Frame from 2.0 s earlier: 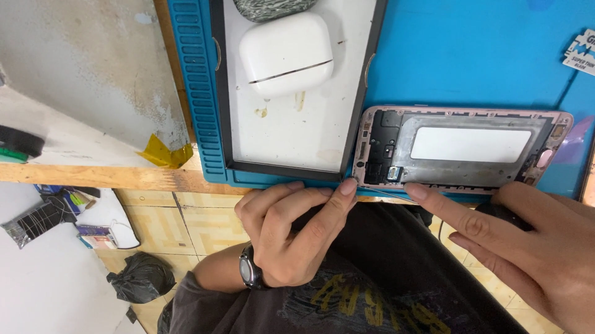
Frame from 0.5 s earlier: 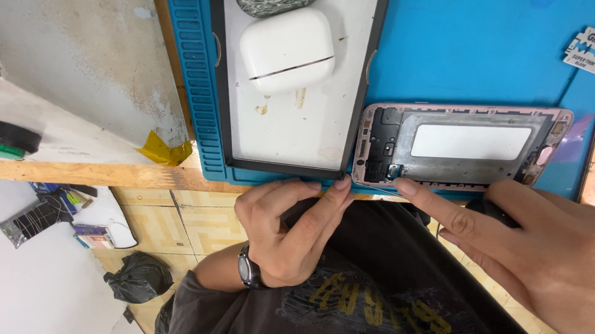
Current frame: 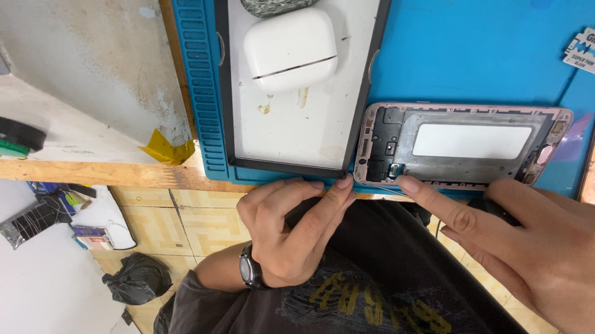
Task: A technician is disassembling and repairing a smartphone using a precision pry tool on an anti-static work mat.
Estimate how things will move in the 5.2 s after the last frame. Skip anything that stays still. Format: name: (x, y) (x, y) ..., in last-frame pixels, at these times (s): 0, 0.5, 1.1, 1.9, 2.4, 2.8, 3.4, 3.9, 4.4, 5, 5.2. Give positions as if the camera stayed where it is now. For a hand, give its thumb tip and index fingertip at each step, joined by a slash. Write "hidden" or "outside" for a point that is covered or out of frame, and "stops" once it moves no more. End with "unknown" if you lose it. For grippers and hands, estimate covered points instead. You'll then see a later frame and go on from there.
pink phone chassis: (463, 148) (463, 148) (463, 148) (463, 148) (463, 148) (463, 148) (463, 148) (457, 143) (453, 136) (466, 134) (464, 140)
black-handled precision pry tool: (485, 207) (485, 206) (487, 204) (484, 205) (480, 203) (488, 203) (487, 204) (480, 222) (475, 217) (470, 215) (468, 218)
left hand: (352, 185)/(344, 182) (354, 188)/(344, 182) (353, 188)/(343, 184) (354, 186)/(344, 184) (355, 186)/(346, 184) (355, 186)/(345, 183) (355, 188)/(343, 183) (378, 189)/(375, 196) (374, 180)/(373, 195) (378, 184)/(378, 190) (367, 193)/(367, 205)
right hand: (456, 245)/(413, 187) (457, 248)/(414, 190) (462, 245)/(418, 193) (464, 248)/(413, 191) (460, 245)/(411, 188) (465, 246)/(424, 189) (465, 247)/(424, 190) (454, 241)/(458, 155) (442, 226)/(460, 158) (441, 226)/(450, 153) (444, 232)/(436, 159)

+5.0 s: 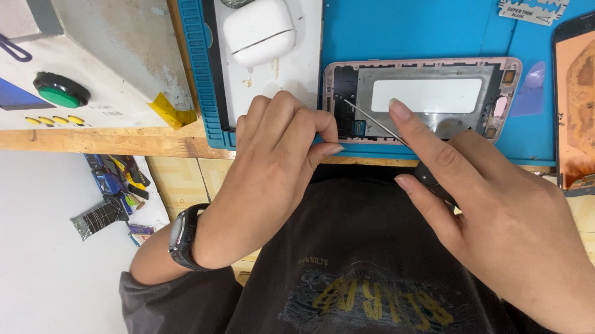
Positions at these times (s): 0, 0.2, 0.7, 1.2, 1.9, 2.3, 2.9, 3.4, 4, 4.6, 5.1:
black-handled precision pry tool: (425, 173) (428, 178) (409, 186) (442, 178) (450, 173) (462, 170) (464, 166) (467, 166) (471, 167) (428, 208) (421, 226)
left hand: (330, 139)/(327, 141) (316, 142)/(310, 147) (317, 161)/(303, 166) (323, 157)/(303, 167) (321, 155)/(301, 167) (321, 155)/(304, 164) (319, 152)/(304, 158) (322, 152)/(306, 157) (321, 152)/(305, 157) (314, 142)/(327, 139) (333, 131)/(329, 146)
right hand: (407, 188)/(398, 113) (412, 196)/(393, 124) (424, 209)/(379, 148) (425, 209)/(381, 151) (428, 209)/(387, 150) (440, 213)/(394, 154) (438, 209)/(389, 145) (443, 209)/(395, 149) (447, 212)/(397, 151) (413, 233)/(395, 156) (395, 239)/(381, 175)

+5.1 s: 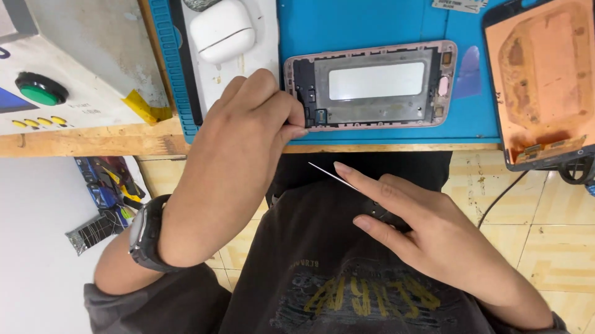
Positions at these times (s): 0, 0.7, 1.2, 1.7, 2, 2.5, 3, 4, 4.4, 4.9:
black-handled precision pry tool: (381, 207) (384, 197) (399, 195) (410, 153) (386, 159) (375, 147) (374, 144) (367, 173) (386, 172) (418, 205)
left hand: (293, 121)/(289, 134) (304, 128)/(302, 131) (259, 136)/(250, 130) (285, 131)/(289, 121) (281, 124)/(288, 125) (272, 122)/(289, 125) (266, 125)/(288, 125) (198, 138)/(172, 141) (311, 129)/(289, 97) (342, 140)/(292, 95)
right hand: (360, 222)/(342, 161) (364, 213)/(354, 145) (382, 219)/(367, 137) (395, 169)/(370, 92) (367, 177)/(357, 102) (358, 165)/(350, 91) (355, 163)/(343, 87) (359, 199)/(340, 117) (360, 197)/(367, 111) (401, 225)/(397, 139)

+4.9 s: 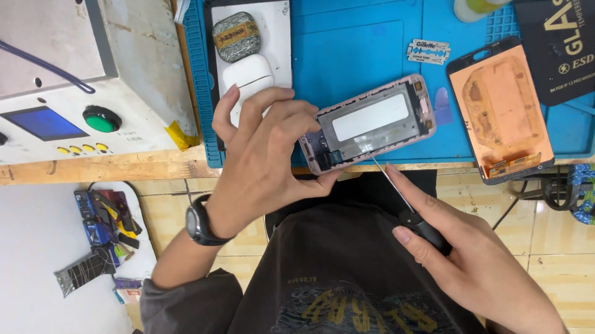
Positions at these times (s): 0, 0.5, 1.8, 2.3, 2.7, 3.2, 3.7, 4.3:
pink phone chassis: (368, 124) (377, 106) (381, 107) (382, 107) (379, 108) (381, 107) (379, 106) (372, 101)
black-handled precision pry tool: (412, 217) (398, 228) (380, 225) (422, 210) (430, 210) (440, 209) (435, 206) (434, 268)
left hand: (346, 163)/(309, 127) (347, 179)/(312, 160) (331, 169)/(302, 149) (341, 174)/(300, 144) (334, 173)/(302, 148) (342, 174)/(298, 142) (341, 173)/(301, 144) (345, 162)/(336, 166)
right hand: (399, 235)/(390, 163) (391, 243)/(370, 176) (362, 232)/(339, 172) (407, 246)/(367, 185) (381, 227)/(347, 174) (433, 250)/(387, 194) (429, 247)/(386, 189) (428, 293)/(397, 233)

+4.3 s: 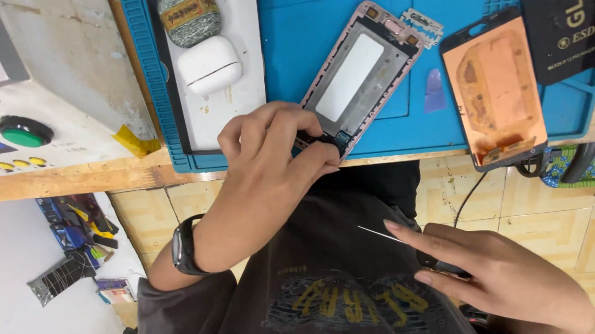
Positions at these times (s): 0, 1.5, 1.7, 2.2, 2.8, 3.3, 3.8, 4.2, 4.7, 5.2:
pink phone chassis: (358, 82) (348, 93) (348, 93) (348, 93) (363, 89) (368, 37) (349, 25) stops
copper-backed phone display panel: (494, 91) (494, 91) (494, 91) (489, 100) (474, 110) (462, 122) (509, 204) (474, 227) (484, 234) (527, 200)
left hand: (332, 156)/(323, 162) (247, 183)/(242, 186) (275, 188)/(261, 200) (310, 198)/(313, 178) (379, 138)/(367, 74) (359, 82)/outside (398, 217)/(373, 200) (406, 204)/(399, 189) (402, 199)/(392, 191) (401, 203)/(397, 198)

